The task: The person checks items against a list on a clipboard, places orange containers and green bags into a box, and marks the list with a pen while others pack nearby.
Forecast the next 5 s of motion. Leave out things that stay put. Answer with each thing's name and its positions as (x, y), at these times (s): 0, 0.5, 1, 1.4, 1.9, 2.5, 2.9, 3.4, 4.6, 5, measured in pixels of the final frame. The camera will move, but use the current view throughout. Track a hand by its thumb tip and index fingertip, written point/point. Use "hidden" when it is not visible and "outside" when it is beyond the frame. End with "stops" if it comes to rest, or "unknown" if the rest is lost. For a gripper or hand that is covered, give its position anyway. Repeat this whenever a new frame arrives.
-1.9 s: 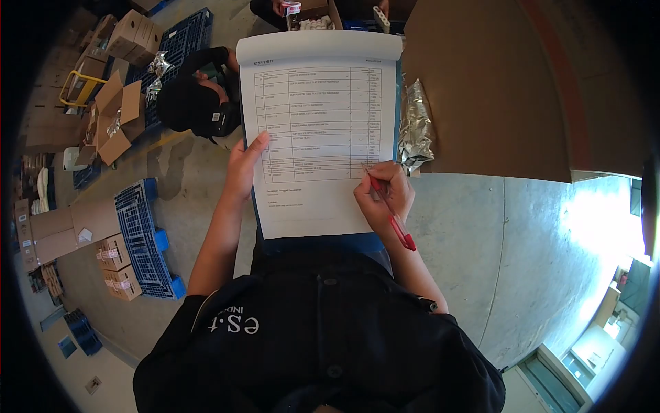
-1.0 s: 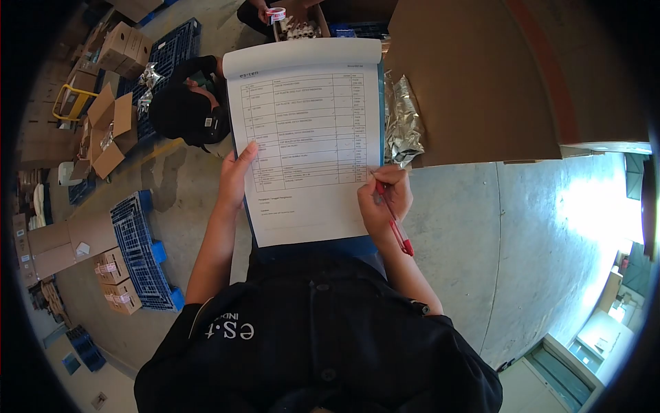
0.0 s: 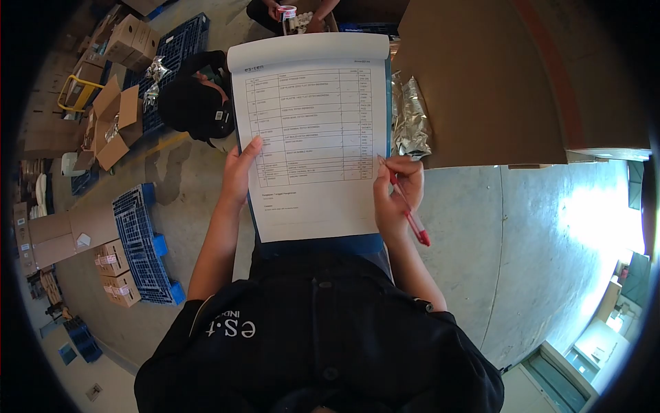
blue clipboard with printed checklist: (313, 146) (319, 144) (321, 143) (317, 143) (319, 142) (322, 139) (308, 148) (265, 189) (290, 325) (307, 338)
red pen: (406, 205) (450, 191) (424, 186) (423, 189) (420, 189) (448, 155) (446, 144) (339, 278) (325, 393) (339, 402)
left hand: (255, 139)/(266, 136) (259, 141)/(269, 133) (259, 145)/(271, 134) (256, 145)/(269, 134) (229, 130)/(262, 116) (229, 127)/(266, 117) (219, 139)/(255, 127) (187, 187)/(211, 172) (221, 303)/(256, 285) (248, 330)/(273, 305)
right hand: (379, 169)/(392, 165) (434, 151)/(434, 144) (411, 150)/(406, 141) (402, 151)/(393, 149) (402, 153)/(405, 146) (422, 110)/(437, 83) (418, 103)/(436, 82) (310, 237)/(311, 229) (312, 382)/(313, 381) (327, 392)/(326, 391)

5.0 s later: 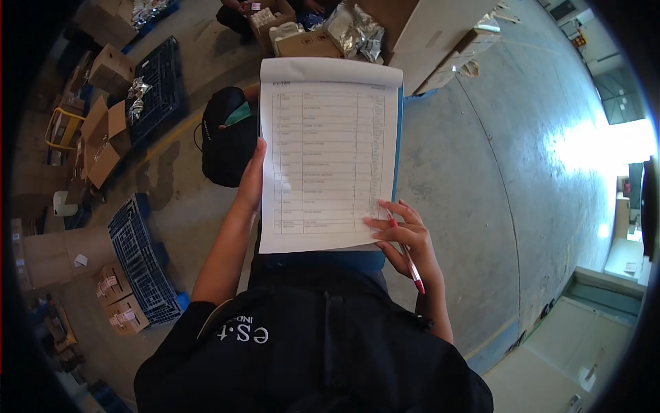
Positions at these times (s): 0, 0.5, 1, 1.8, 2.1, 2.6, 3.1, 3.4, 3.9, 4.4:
blue clipboard with printed checklist: (329, 162) (322, 176) (311, 180) (292, 179) (294, 176) (295, 182) (305, 174) stops
red pen: (405, 253) (437, 219) (428, 136) (398, 121) (397, 113) (415, 147) (399, 219) (422, 230) (389, 239) (397, 239)
left hand: (258, 139)/(283, 136) (246, 167)/(272, 161) (230, 181)/(259, 168) (213, 189)/(244, 173) (222, 189)/(247, 180) (228, 181)/(250, 176) (240, 176)/(256, 173) (230, 166)/(256, 165) (237, 166)/(258, 168) (238, 168)/(257, 169)
right hand: (381, 240)/(380, 236) (419, 193)/(403, 188) (395, 100)/(404, 81) (351, 104)/(372, 83) (355, 94)/(372, 74) (363, 124)/(389, 99) (365, 225)/(369, 209) (380, 220)/(372, 207) (360, 222)/(364, 218) (370, 214)/(376, 213)

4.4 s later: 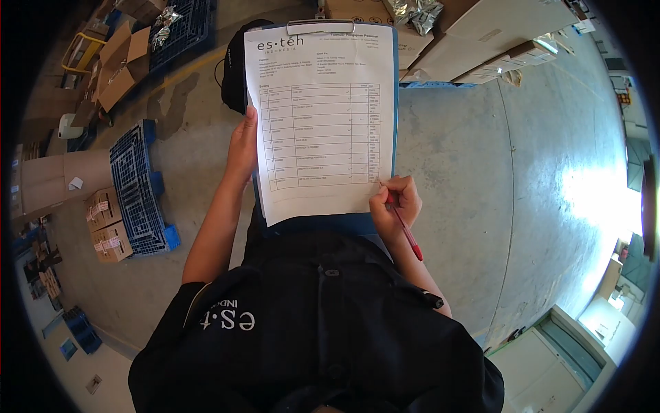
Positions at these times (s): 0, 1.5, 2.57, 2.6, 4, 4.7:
blue clipboard with printed checklist: (322, 126) (330, 128) (349, 127) (349, 127) (337, 123) (341, 118)
red pen: (403, 223) (482, 163) (392, 233) (391, 234) (476, 93) (418, 189)
left hand: (250, 106)/(271, 111) (259, 106)/(282, 106) (279, 98)/(304, 100) (279, 98)/(304, 100) (247, 102)/(276, 89) (270, 112)/(282, 104)
right hand: (381, 188)/(388, 189) (466, 92)/(470, 89) (371, 229)/(379, 211) (371, 228)/(378, 209) (466, 60)/(475, 53) (395, 149)/(402, 142)

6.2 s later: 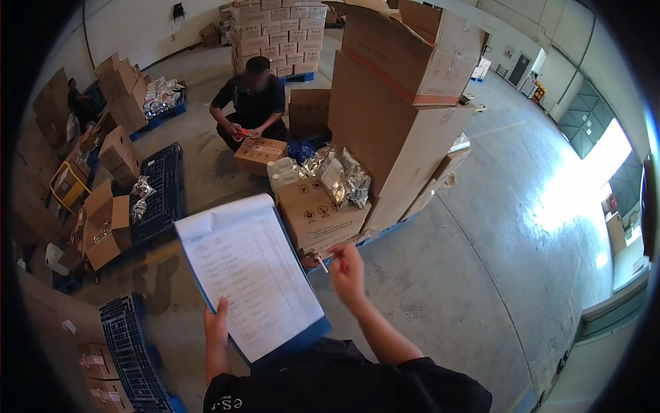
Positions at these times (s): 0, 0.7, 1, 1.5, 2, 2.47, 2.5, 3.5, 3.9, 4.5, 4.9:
blue clipboard with printed checklist: (253, 279) (271, 181) (282, 174) (254, 223) (187, 387) (205, 397) (201, 392) (101, 302) (109, 226) (164, 163) (197, 149)
red pen: (332, 256) hidden hidden hidden hidden hidden hidden hidden (295, 205) (286, 209) (263, 161)
silver foil pouch: (333, 179) (340, 177) (333, 176) (330, 189) (336, 190) (334, 199) (335, 200) (305, 209) (294, 210) (296, 212) (266, 176)
silver foil pouch: (356, 179) (364, 162) (359, 161) (353, 169) (352, 168) (352, 186) (352, 186) (319, 214) (307, 207) (297, 202) hidden
left hand: (222, 299)/(224, 291) (241, 234)/(244, 210) (252, 226)/(272, 190) (248, 281)/(241, 256) outside (190, 406)/(185, 404) (187, 398)/(181, 396) (91, 304)/(91, 303) (101, 222)/(102, 220) (160, 161)/(165, 156) (185, 151)/(191, 147)
right hand: (334, 260)/(332, 251) (356, 195)/(356, 185) (336, 189)/(342, 178) (339, 182)/(338, 178) (356, 191)/(365, 181) (345, 209)/(347, 203) (345, 210)/(348, 205) (303, 206)/(311, 203) (288, 210)/(297, 211) (282, 207)/(288, 212) (270, 158)/(267, 159)

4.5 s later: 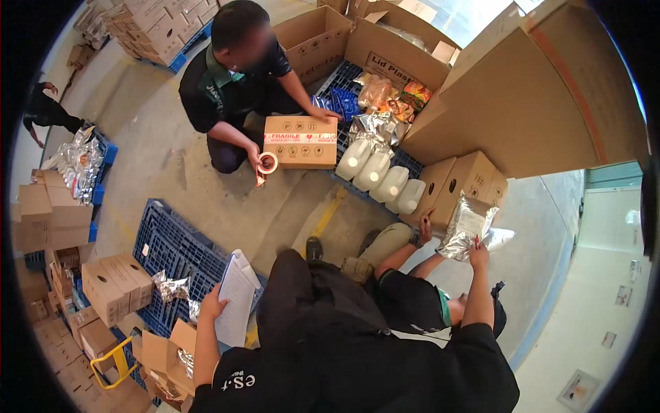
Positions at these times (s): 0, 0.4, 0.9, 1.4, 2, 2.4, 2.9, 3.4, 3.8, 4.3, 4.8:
blue clipboard with printed checklist: (236, 296) (241, 225) (253, 201) (260, 193) (287, 118) (266, 119) (280, 128) (353, 159) (460, 191) (474, 207) (475, 202)
red pen: (477, 243) (473, 230) (386, 142) (356, 122) (421, 141) (422, 155) (388, 115) (387, 163) (491, 205) (494, 213) hidden
silver foil pouch: (466, 228) (443, 225) (361, 147) (344, 132) (398, 161) (401, 164) (380, 140) stops
silver foil pouch: (497, 239) hidden hidden hidden (416, 144) (413, 154) (411, 164) stops
left hand: (228, 301)/(220, 284) (230, 243)/(228, 227) (242, 214)/(237, 200) (249, 202)/(243, 199) (266, 109)/(265, 111) (240, 103)/(241, 103) (258, 108)/(263, 112) (334, 136)/(337, 142) (431, 172)/(438, 168) (333, 146)/(332, 145) (326, 165)/(320, 173)
right hand: (474, 244)/(478, 244) (468, 216)/(465, 219) (376, 137)/(375, 136) (358, 124)/(361, 124) (415, 140)/(418, 142) (415, 153)/(414, 156) (384, 116)/(388, 118) (382, 153)/(384, 154) (488, 194)/(490, 196) (492, 204)/(495, 203) (471, 165)/(476, 160)

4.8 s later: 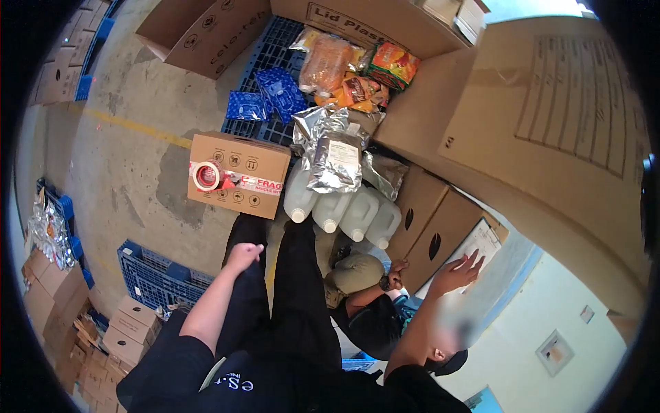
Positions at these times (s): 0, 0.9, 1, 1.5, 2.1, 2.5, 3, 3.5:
stack of green and orange bags: (393, 65) (392, 65) (397, 65) (375, 78) (158, 393) outside hidden hidden
left hand: (261, 246)/(257, 256) (277, 236)/(280, 238) (279, 235)/(282, 235) (276, 236)/(280, 232) unknown
right hand: (462, 256)/(472, 247) (357, 72)/(359, 59) (370, 72)/(372, 61) (391, 78)/(391, 74) outside outside unknown

